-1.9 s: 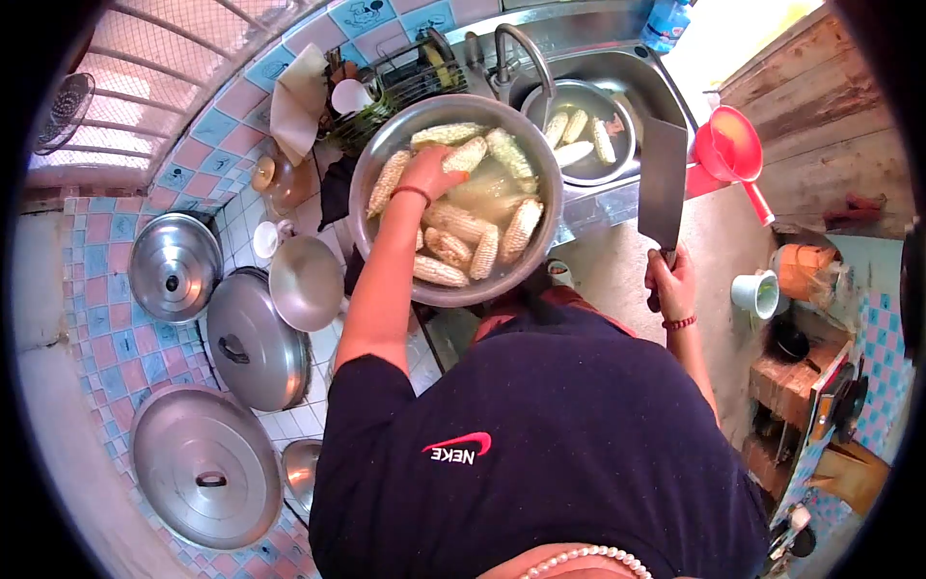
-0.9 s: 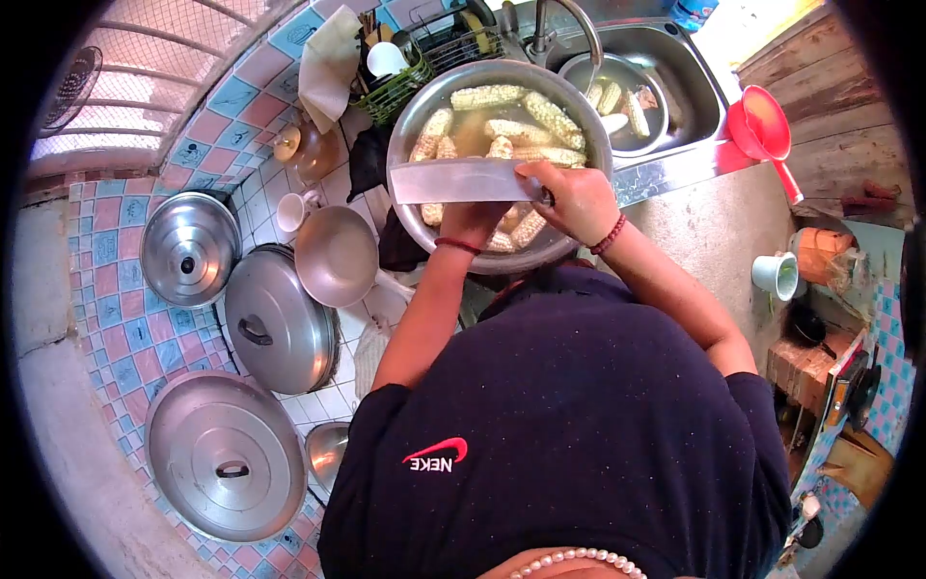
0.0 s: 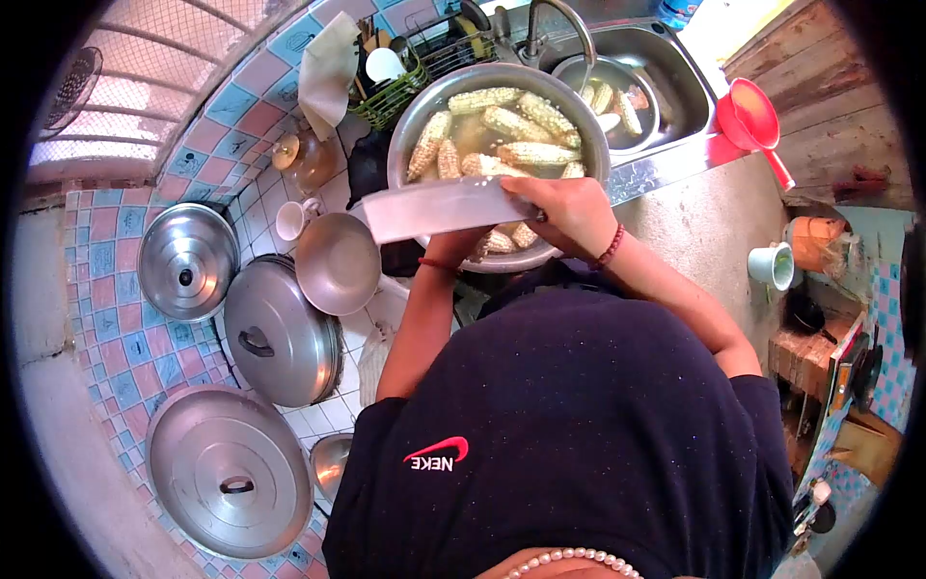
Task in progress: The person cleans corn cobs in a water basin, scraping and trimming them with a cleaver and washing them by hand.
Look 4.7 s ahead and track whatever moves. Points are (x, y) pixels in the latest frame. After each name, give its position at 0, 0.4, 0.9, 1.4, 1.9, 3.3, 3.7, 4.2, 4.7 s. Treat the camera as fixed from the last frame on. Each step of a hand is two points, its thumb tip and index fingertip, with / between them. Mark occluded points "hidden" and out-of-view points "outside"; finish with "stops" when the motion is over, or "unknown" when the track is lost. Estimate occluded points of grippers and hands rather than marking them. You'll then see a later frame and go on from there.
steel cleaver: (451, 208) (539, 162) (528, 122) (574, 84) (547, 91) (666, 92) (686, 106) (577, 57) (568, 66)
pale husked corn cob: (492, 182) (489, 200) (514, 186) (506, 152) (511, 151) (623, 119) stops
pale corn cob with uneven kernels: (548, 117) (548, 117) (548, 117) hidden hidden (549, 134) (540, 108) (528, 115) (530, 125)
left hand: (497, 209)/(495, 183) (510, 224)/(491, 190) (523, 201)/(514, 161) (467, 168)/(488, 147) (524, 166)/(526, 168) (529, 130)/(533, 122) (543, 125)/(528, 96) (545, 136)/(528, 122) (546, 144)/(528, 126)
right hand: (524, 217)/(511, 184) (554, 182)/(551, 169) (557, 177)/(553, 168) (564, 151)/(563, 134) (546, 175)/(553, 139) (656, 123)/(669, 105) (672, 159)/(678, 130) (592, 121)/(584, 122) (586, 124)/(583, 129)

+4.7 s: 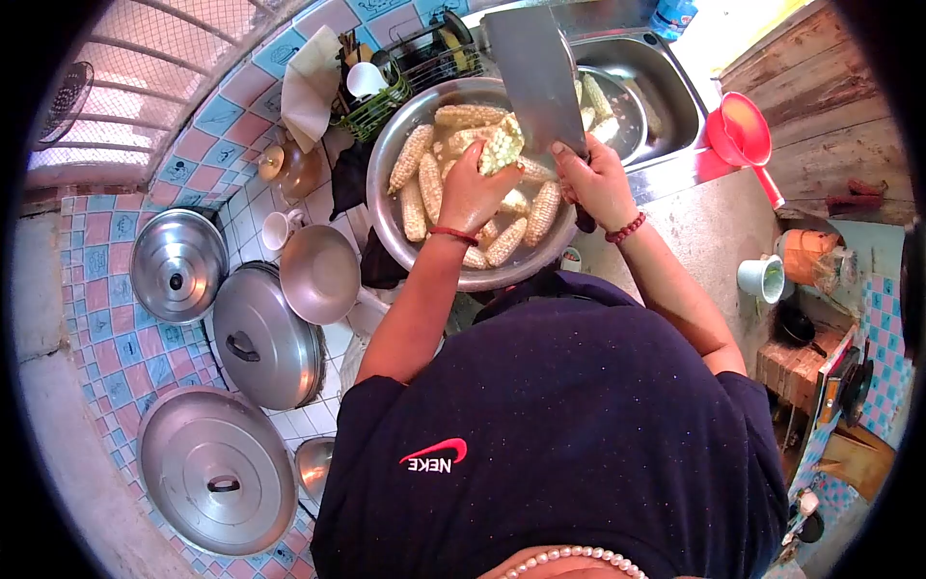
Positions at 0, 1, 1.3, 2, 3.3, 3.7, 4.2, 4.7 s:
steel cleaver: (540, 87) (535, 98) (535, 98) (538, 78) (526, 98) (526, 102) (514, 97) (512, 95)
pale corn cob with uneven kernels: (501, 146) (512, 152) (511, 155) (500, 151) (499, 174) (502, 183) (495, 175) (498, 172)
left hand: (517, 167)/(501, 146) (534, 169)/(510, 149) (530, 171)/(501, 144) (519, 170)/(497, 144) (520, 191)/(495, 168) (517, 205)/(495, 166) (514, 199)/(496, 165) (517, 195)/(490, 160)
right hand: (556, 148)/(554, 152) (561, 164)/(559, 154) (558, 165)/(558, 155) (557, 145)/(552, 141) (544, 168)/(540, 156) (552, 172)/(544, 160) (553, 166)/(554, 172) (542, 165)/(537, 153)

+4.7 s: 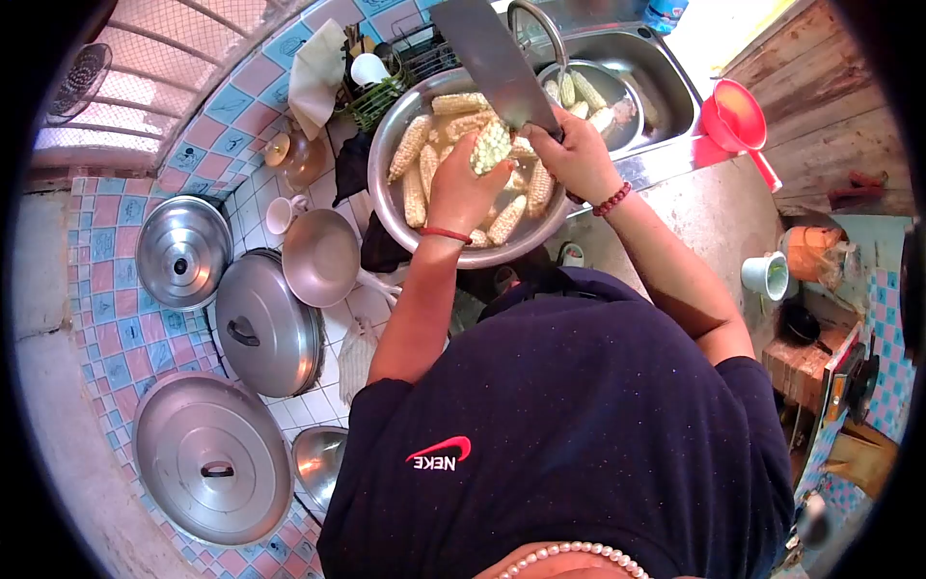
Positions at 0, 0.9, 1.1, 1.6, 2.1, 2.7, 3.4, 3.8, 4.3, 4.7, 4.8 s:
steel cleaver: (499, 69) (501, 70) (508, 71) (500, 72) (468, 97) (475, 91) (463, 95) (459, 106) (460, 109) (512, 103) (533, 85)
pale corn cob with uneven kernels: (491, 146) (489, 146) (491, 152) (492, 150) (483, 150) (478, 160) (466, 152) (465, 160) (476, 158) (460, 149) (458, 143)
left hand: (508, 164)/(483, 134) (511, 166)/(487, 139) (512, 170)/(489, 141) (515, 164)/(503, 136) (506, 165)/(481, 135) (499, 167)/(479, 145) (486, 162)/(454, 142) (488, 169)/(467, 148) (497, 165)/(480, 148) (478, 162)/(458, 153) (470, 153)/(449, 142)
right hand: (529, 132)/(525, 123) (535, 129)/(530, 123) (541, 131)/(539, 135) (543, 140)/(532, 131) (519, 150)/(517, 134) (515, 153)/(512, 142) (491, 148)/(492, 139) (496, 156)/(492, 139) (499, 158)/(495, 138) (530, 145)/(533, 130) (539, 133)/(541, 127)

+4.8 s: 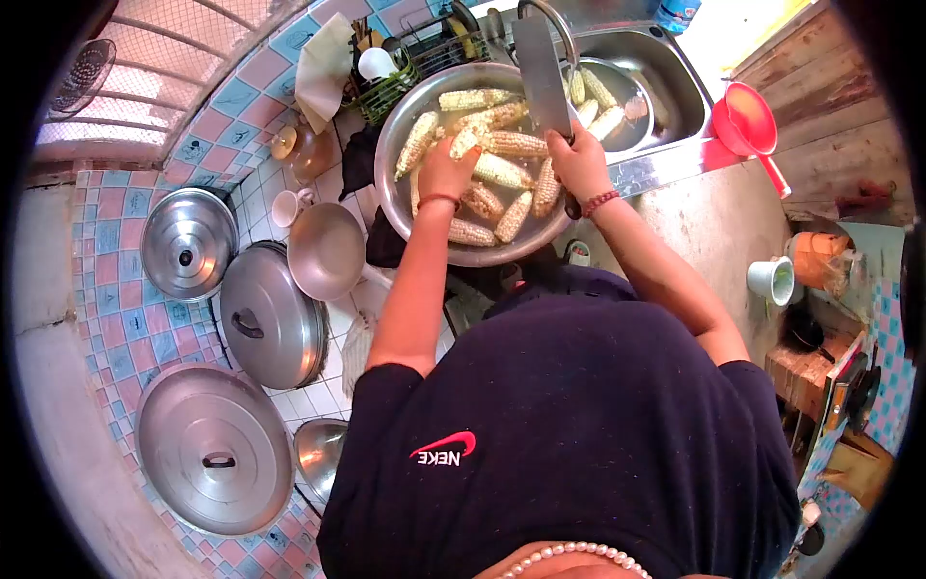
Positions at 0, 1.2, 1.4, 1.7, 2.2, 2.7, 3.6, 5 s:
steel cleaver: (543, 84) (535, 95) (509, 68) (533, 43) (630, 46) (655, 72) (667, 81) (480, 129)
pale corn cob with uneven kernels: (466, 140) (483, 142) (487, 148) (508, 137) (565, 104) (604, 121) (621, 126) (621, 126)
plump pale corn cob: hidden hidden hidden hidden hidden hidden (511, 146) (453, 194)
left hand: (478, 151)/(456, 139) (459, 128)/(473, 116) (468, 125)/(501, 123) (472, 132)/(506, 138) (469, 113)/(478, 139) (541, 157)/(535, 141) (507, 121)/(518, 135) (471, 211)/(456, 181)
right hand: (548, 133)/(550, 127) (554, 156)/(557, 135) (518, 130)/(527, 105) (514, 103)/(529, 87) (593, 87)/(614, 84) (630, 112)/(656, 89) (659, 125)/(664, 107) (519, 177)/(519, 169)

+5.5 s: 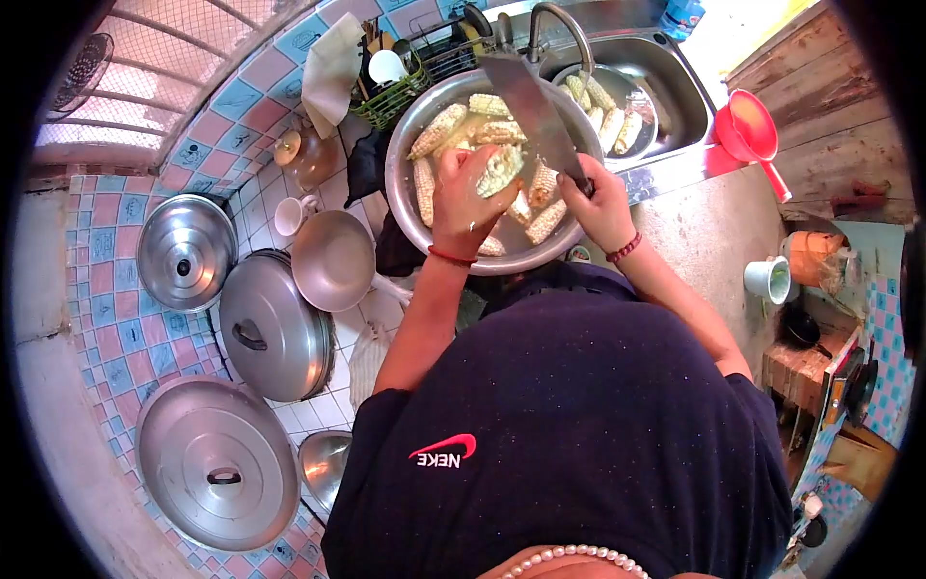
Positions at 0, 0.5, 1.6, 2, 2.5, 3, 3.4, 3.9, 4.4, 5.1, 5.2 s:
steel cleaver: (535, 119) (469, 196) (575, 112) (552, 131) (499, 147) (471, 124) hidden hidden hidden hidden hidden
plump pale corn cob: (499, 171) (490, 160) (498, 164) (500, 165) (477, 171) (513, 161) (536, 165) (486, 156) (465, 133) (476, 105) (480, 106)
left hand: (516, 183)/(497, 157) (517, 201)/(512, 192) (540, 154)/(527, 149) (512, 179)/(493, 150) (464, 170)/(471, 148) (494, 141)/(516, 135) (518, 148)/(536, 141) (456, 137)/(484, 131) (434, 114)/(470, 107) (463, 97)/(475, 91) (478, 100)/(482, 91)
right hand: (560, 183)/(556, 168) (536, 210)/(529, 184) (590, 170)/(594, 164) (591, 172)/(584, 148) (524, 185)/(516, 169) (515, 116)/(520, 110) (546, 111)/(549, 109) (513, 127)/(519, 146) (507, 136)/(504, 135) (505, 141)/(521, 156) (504, 149)/(525, 165)

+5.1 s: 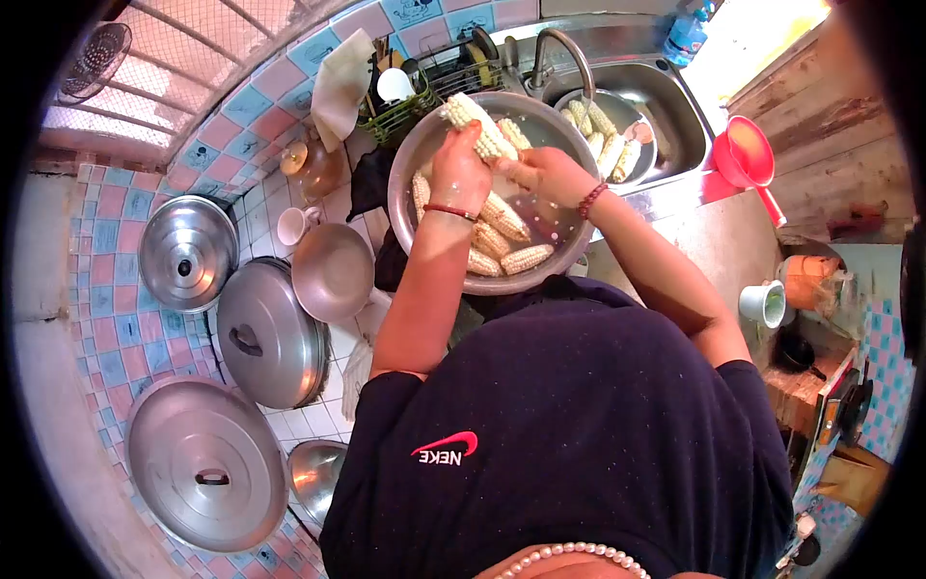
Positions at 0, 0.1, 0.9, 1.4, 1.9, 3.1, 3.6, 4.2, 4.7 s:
plump pale corn cob: (479, 129) (483, 130) (516, 168) (524, 184) (547, 171) (510, 153) (561, 148) (610, 157) (611, 159)
left hand: (466, 120)/(478, 115) (481, 124)/(484, 115) (463, 148)/(469, 147) (524, 148)/(515, 154) (489, 134)/(500, 154) (483, 180)/(481, 169) (483, 201)/(485, 189) (494, 231)/(487, 211) (487, 232)/(479, 212)
right hand: (505, 165)/(520, 180) (503, 173)/(523, 189) (531, 155)/(517, 140) (533, 166)/(520, 143) (542, 157)/(534, 127) (518, 168)/(516, 132) (572, 159)/(577, 134) (608, 157)/(611, 138) (598, 145)/(598, 134)

